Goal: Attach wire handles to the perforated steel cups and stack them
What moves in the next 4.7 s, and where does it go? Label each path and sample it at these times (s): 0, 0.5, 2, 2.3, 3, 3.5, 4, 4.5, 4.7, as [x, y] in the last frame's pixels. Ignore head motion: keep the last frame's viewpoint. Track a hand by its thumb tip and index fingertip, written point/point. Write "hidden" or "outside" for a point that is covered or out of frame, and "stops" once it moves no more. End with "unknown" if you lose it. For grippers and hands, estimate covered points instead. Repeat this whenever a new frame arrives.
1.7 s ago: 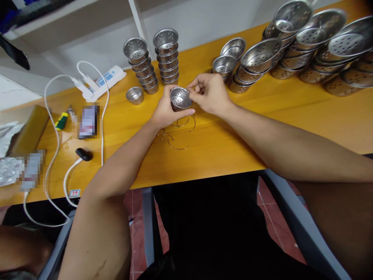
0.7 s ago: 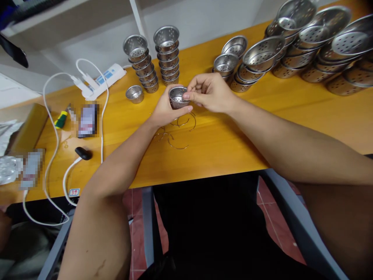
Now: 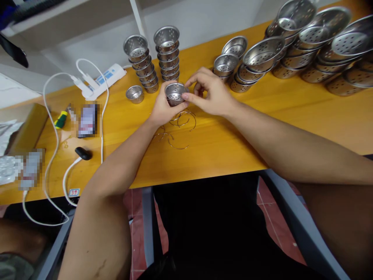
perforated steel cup: [175, 94] [175, 94] hidden hidden [230, 52] stops
perforated steel cup: [135, 94] [135, 94] [135, 94] [135, 94] [135, 91] [146, 83] [159, 85] stops
left hand: [187, 105]/[177, 82] [187, 104]/[176, 81] [186, 109]/[181, 86] [186, 108]/[182, 87] [142, 82]/[129, 80] [162, 87]/[136, 65] [172, 94]/[153, 74] [172, 94]/[154, 75] [171, 91]/[154, 72]
right hand: [179, 105]/[183, 88] [178, 110]/[179, 94] unknown

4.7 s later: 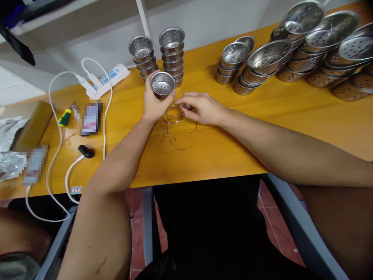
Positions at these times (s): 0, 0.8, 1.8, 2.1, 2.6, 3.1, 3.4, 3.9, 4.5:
perforated steel cup: [162, 85] [165, 89] [165, 89] [177, 99] [175, 98] [177, 99] [176, 96] [179, 98] [175, 97]
curved wire handle: hidden [170, 119] [185, 95] [193, 81] [186, 87] [187, 86] [187, 89] [186, 94] [180, 100]
left hand: [175, 92]/[158, 72] [178, 96]/[163, 80] [177, 100]/[167, 82] [185, 115]/[183, 93] [184, 113]/[179, 91] [185, 113]/[180, 88] [186, 112]/[178, 87] [189, 115]/[180, 88] [184, 109]/[181, 90]
right hand: [181, 109]/[175, 110] [175, 125]/[174, 127] [187, 93]/[185, 93] [192, 80]/[198, 79] [186, 89]/[188, 92] [186, 86]/[191, 88] [182, 90]/[186, 91] [179, 94]/[185, 91] [185, 98]/[179, 90]

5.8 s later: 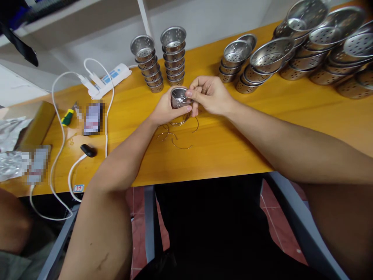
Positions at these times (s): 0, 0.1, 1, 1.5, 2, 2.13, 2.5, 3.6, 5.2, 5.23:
perforated steel cup: [180, 98] [180, 98] [177, 94] [179, 94] [191, 89] [203, 86] [205, 82] [213, 65] stops
left hand: [189, 112]/[186, 90] [189, 112]/[186, 90] [186, 109]/[181, 82] [187, 109]/[181, 82] [189, 111]/[181, 80] [187, 108]/[179, 81] [186, 106]/[180, 81] [164, 85]/[155, 81] unknown
right hand: [184, 93]/[190, 94] [184, 93]/[190, 94] [182, 102]/[185, 89] [178, 111]/[175, 104] [183, 105]/[184, 78] [190, 99]/[196, 78] [184, 96]/[185, 91] [187, 97]/[189, 82] [184, 99]/[182, 82] [183, 99]/[182, 79]

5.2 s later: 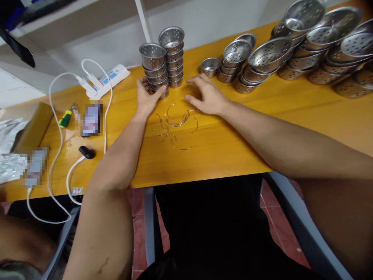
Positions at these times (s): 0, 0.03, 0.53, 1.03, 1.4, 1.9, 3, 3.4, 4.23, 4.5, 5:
stack of perforated steel cups: hidden hidden [173, 90] [176, 92] [172, 92] [139, 79] [137, 82] stops
perforated steel cup: hidden hidden [178, 83] [184, 81] [184, 81] [191, 78] [164, 88] [165, 89] stops
perforated steel cup: hidden hidden [185, 71] [193, 73] [196, 69] [201, 68] [195, 87] [192, 92] stops
pile of wire handles: [177, 127] [177, 127] [177, 127] [177, 127] [177, 127] [177, 127] [177, 127] [177, 127] [173, 134] [172, 138] [172, 138]
right hand: [183, 100]/[181, 82] [183, 100]/[181, 80] [174, 104]/[182, 53] [181, 90]/[181, 55] [186, 84]/[185, 53] [191, 81]/[190, 56] [185, 94]/[187, 76] [192, 85]/[189, 82] [180, 143]/[167, 117] [172, 133]/[171, 125] [175, 122]/[177, 125]

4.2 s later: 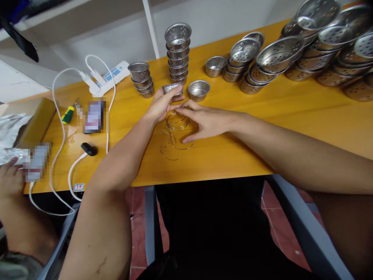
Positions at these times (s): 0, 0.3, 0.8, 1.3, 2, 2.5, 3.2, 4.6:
perforated steel cup: [173, 91] [170, 89] [171, 89] [171, 85] [172, 87] [174, 87] [181, 92] [182, 94]
curved wire handle: hidden hidden [176, 123] [178, 120] [178, 111] [189, 99] [193, 89] [187, 97]
left hand: [182, 84]/[179, 86] [179, 83]/[177, 85] [179, 82]/[177, 85] [184, 92]/[171, 77] [188, 92]/[172, 77] [186, 97]/[174, 75] [190, 106]/[181, 82] [189, 109]/[187, 86]
right hand: [183, 142]/[170, 115] [176, 132]/[174, 123] [179, 121]/[180, 124] [180, 120]/[181, 123] [181, 111]/[176, 113] [184, 99]/[185, 92] [188, 89]/[190, 89] [187, 103]/[192, 95]

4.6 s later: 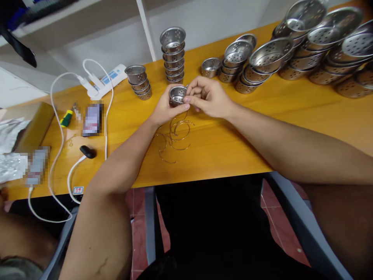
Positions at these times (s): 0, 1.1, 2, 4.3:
right hand: [182, 105]/[187, 97] [182, 102]/[189, 96] [179, 106]/[178, 85] unknown

